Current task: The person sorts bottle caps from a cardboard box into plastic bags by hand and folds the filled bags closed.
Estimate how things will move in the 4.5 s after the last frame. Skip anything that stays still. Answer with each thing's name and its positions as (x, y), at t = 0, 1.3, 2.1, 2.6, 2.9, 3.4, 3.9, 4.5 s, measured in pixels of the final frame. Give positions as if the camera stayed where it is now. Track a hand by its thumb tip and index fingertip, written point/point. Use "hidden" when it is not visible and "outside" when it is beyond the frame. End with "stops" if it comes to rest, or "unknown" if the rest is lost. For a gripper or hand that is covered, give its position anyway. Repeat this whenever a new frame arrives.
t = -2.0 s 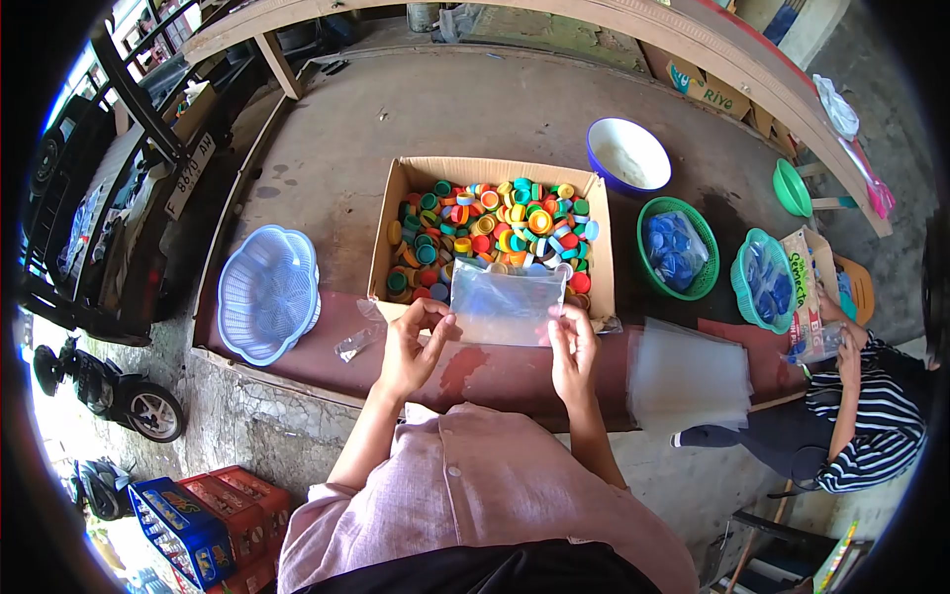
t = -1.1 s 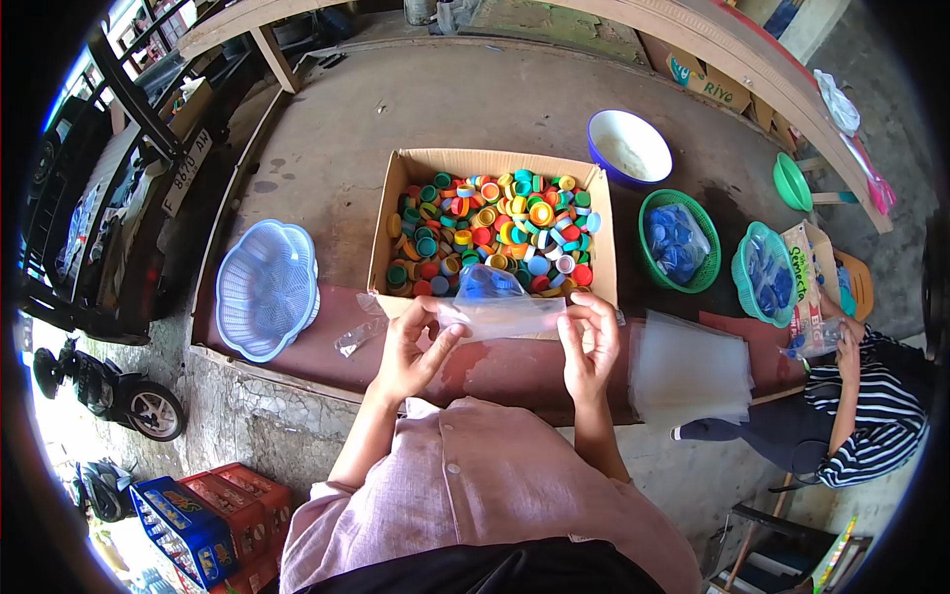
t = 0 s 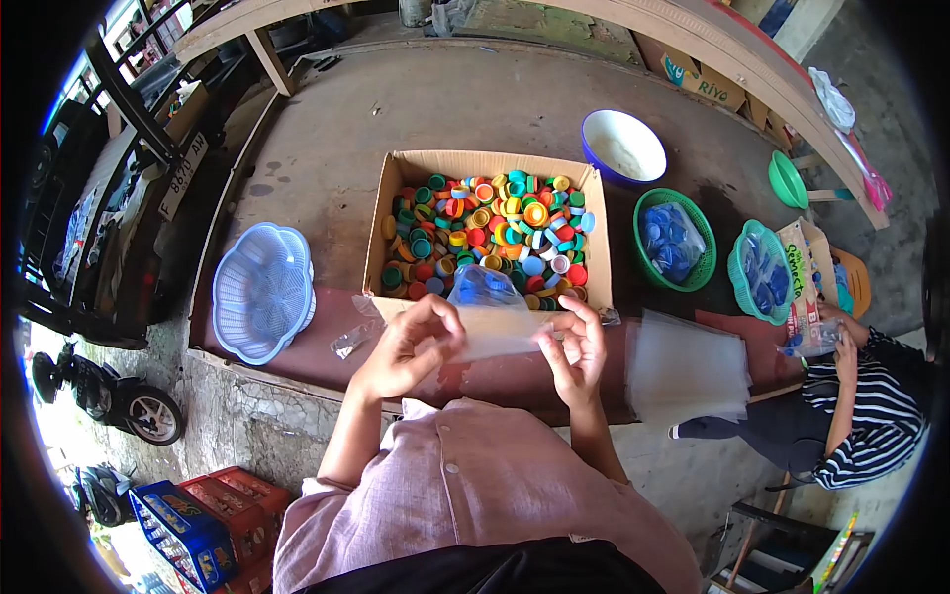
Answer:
left hand: (457, 333)/(458, 323) (484, 367)/(491, 358) (476, 375)/(478, 365) (478, 345)/(483, 335) (451, 316)/(453, 307) (478, 292)/(478, 257) (453, 340)/(448, 313) (444, 378)/(443, 366)
right hand: (536, 334)/(560, 289) (500, 357)/(506, 305) (504, 357)/(506, 311) (505, 347)/(512, 306) (519, 335)/(527, 301) (527, 334)/(531, 309) (540, 334)/(554, 312) (524, 379)/(525, 362)

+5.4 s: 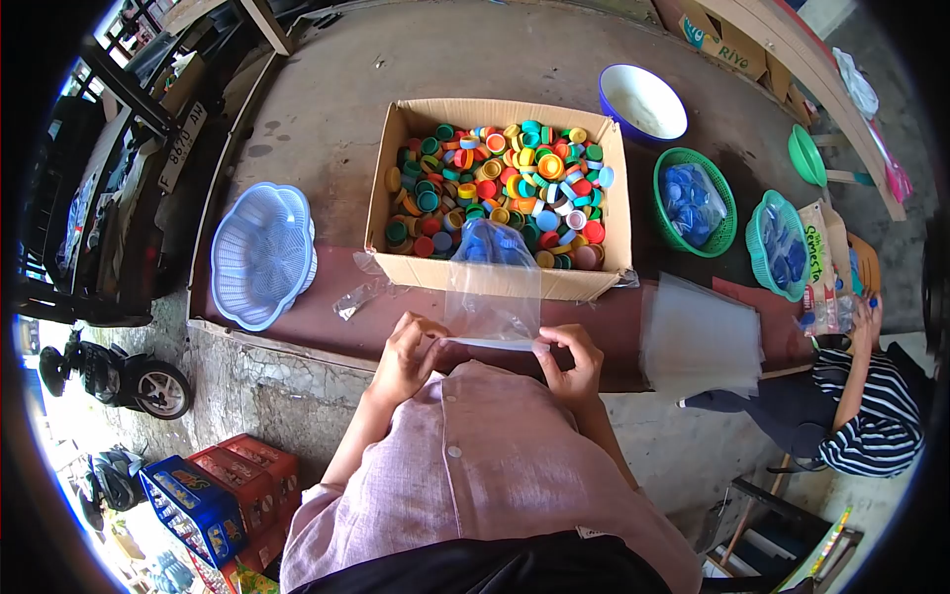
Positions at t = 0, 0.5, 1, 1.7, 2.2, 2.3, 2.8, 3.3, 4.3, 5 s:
clear plastic bag of blue bottle caps: (493, 279) (490, 275) (492, 266) (492, 263) (492, 263) (493, 263) (493, 268) (495, 264) (490, 258) (509, 245)
left hand: (447, 341)/(444, 334) (444, 326)/(440, 318) (449, 318)/(449, 307) (454, 307)/(457, 294) (452, 311)/(451, 304) (451, 314)/(448, 309) (455, 323)/(450, 312) (457, 321)/(463, 308) (449, 282)/(441, 277) (477, 252)/(463, 256)
right hand: (536, 343)/(546, 329) (527, 339)/(526, 331) (533, 322)/(534, 306) (522, 308)/(521, 295) (525, 312)/(528, 305) (528, 316)/(530, 313) (531, 324)/(534, 320) (530, 318)/(536, 307) (517, 309)/(524, 293) (530, 271)/(541, 260)

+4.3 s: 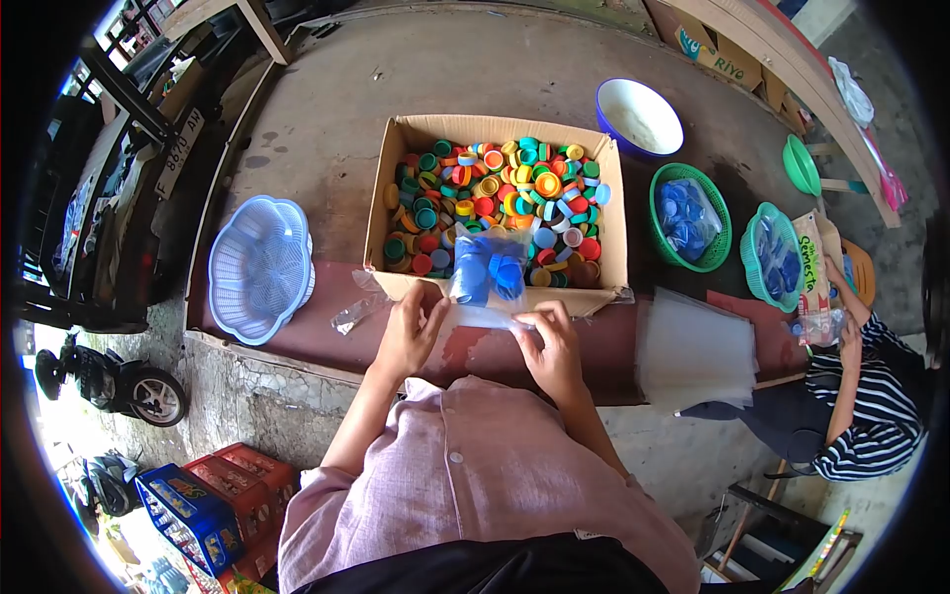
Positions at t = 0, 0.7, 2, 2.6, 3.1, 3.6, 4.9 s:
clear plastic bag of blue bottle caps: (488, 278) (507, 265) (689, 223) (692, 223) (607, 247) (522, 277) (492, 278)
left hand: (449, 301)/(440, 296) (476, 272)/(462, 275) (433, 219)/(443, 212) (434, 221)/(443, 214) (549, 283)/(521, 207) (513, 298)/(520, 254) (483, 314)/(496, 254)
right hand: (515, 328)/(522, 312) (528, 291)/(539, 279) (688, 233)/(692, 224) (692, 212)/(717, 201) (642, 205)/(630, 213) (564, 223)/(563, 223) (528, 269)/(525, 241)

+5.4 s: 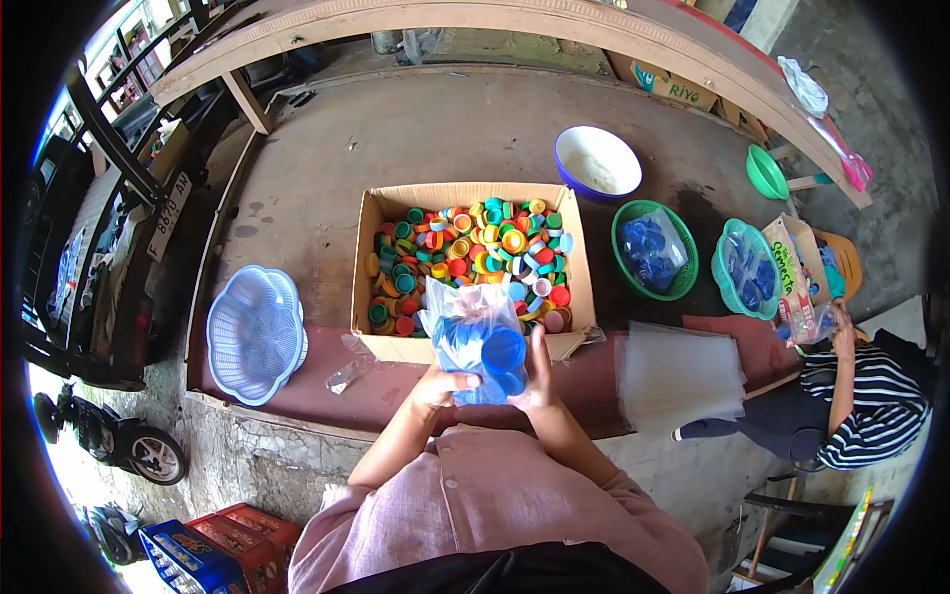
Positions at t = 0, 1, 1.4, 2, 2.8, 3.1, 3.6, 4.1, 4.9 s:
clear plastic bag of blue bottle caps: (478, 345) (458, 317) (512, 302) (495, 294) (487, 293) (481, 319) (483, 332) stops
left hand: (472, 380)/(485, 324) (441, 360)/(461, 305) (460, 345)/(465, 274) (473, 301)/(451, 259) (443, 321)/(440, 307) (440, 322)/(432, 313) (438, 349)/(430, 338) (445, 364)/(440, 356) (437, 365)/(434, 357)
right hand: (535, 320)/(474, 311) (517, 343)/(451, 373) (571, 274)/(553, 271) (544, 306)/(555, 273) (536, 319)/(535, 306) (531, 319)/(529, 311) (528, 344)/(538, 320) (519, 369)/(521, 356) (527, 356)/(529, 351)

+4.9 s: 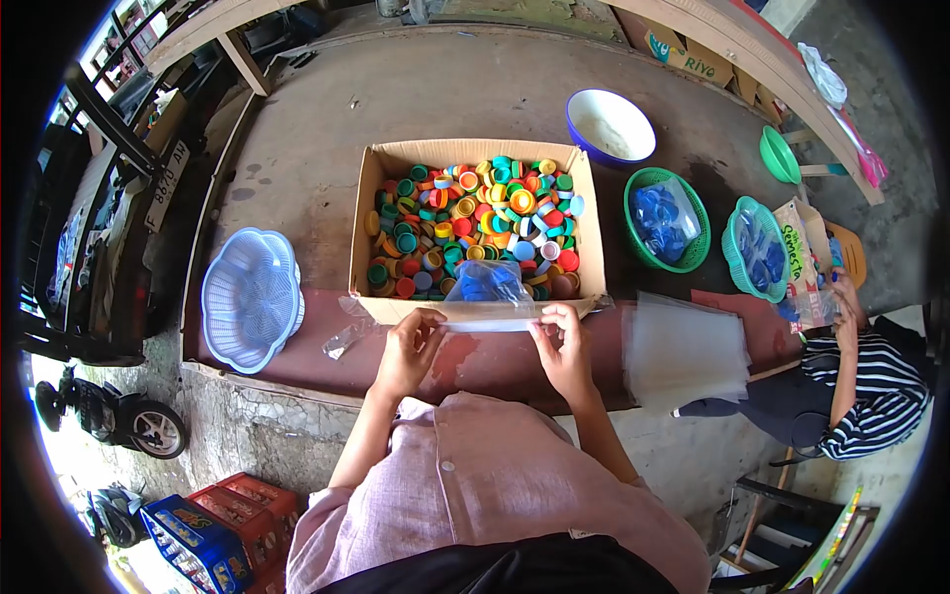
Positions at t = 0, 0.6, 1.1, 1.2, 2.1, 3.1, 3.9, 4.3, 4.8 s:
clear plastic bag of blue bottle caps: (488, 294) (487, 291) (492, 284) (491, 284) (496, 279) (504, 279) (671, 214) (667, 220) (668, 207)
left hand: (440, 328)/(437, 321) (446, 328)/(449, 315) (446, 317)/(439, 309) (447, 314)/(441, 308) (449, 281)/(450, 274) (467, 277)/(459, 285) (478, 243)/(485, 245) stops
right hand: (535, 321)/(538, 316) (524, 323)/(522, 311) (529, 319)/(536, 315) (529, 315)/(535, 313) (546, 285)/(546, 279) (547, 277)/(545, 268) (710, 223)/(699, 224) (699, 228)/(693, 234) (671, 211)/(685, 195)

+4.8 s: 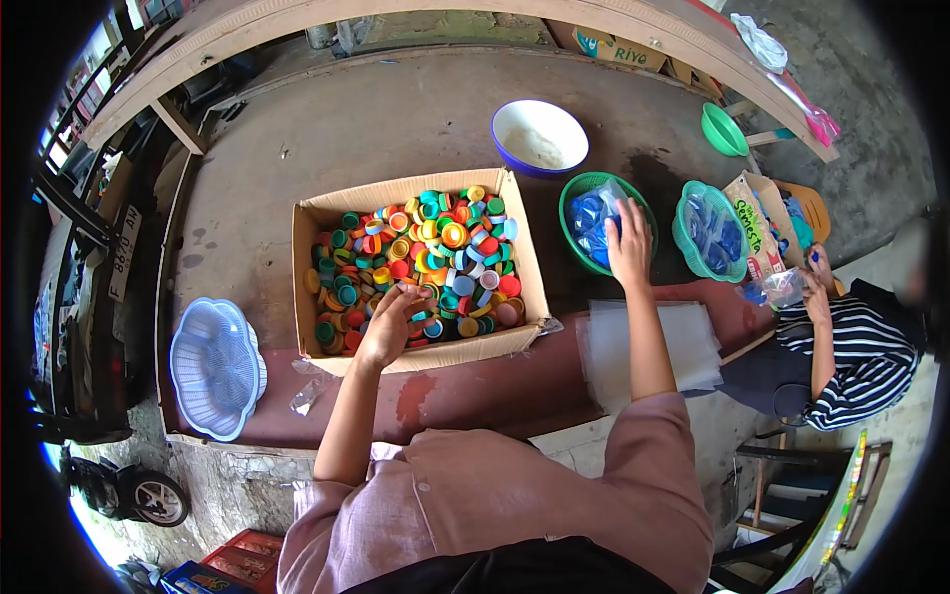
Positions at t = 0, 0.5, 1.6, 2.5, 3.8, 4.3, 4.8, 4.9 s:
empty clear plastic bag: hidden hidden (657, 340) (450, 369) (431, 388) (441, 414) (424, 408) (430, 407)
left hand: (408, 285)/(415, 286) (411, 289)/(414, 288) (318, 362)/(324, 362) (463, 411)/(449, 366) (392, 376)/(407, 367) (438, 417)/(455, 426) (379, 399)/(391, 394) (389, 408)/(430, 380)
right hand: (609, 217)/(622, 197) (599, 216)/(618, 195) (680, 335)/(683, 333) (472, 349)/(466, 329) (448, 388)/(438, 376) (438, 379)/(431, 388) (442, 375)/(419, 383) (438, 363)/(418, 375)

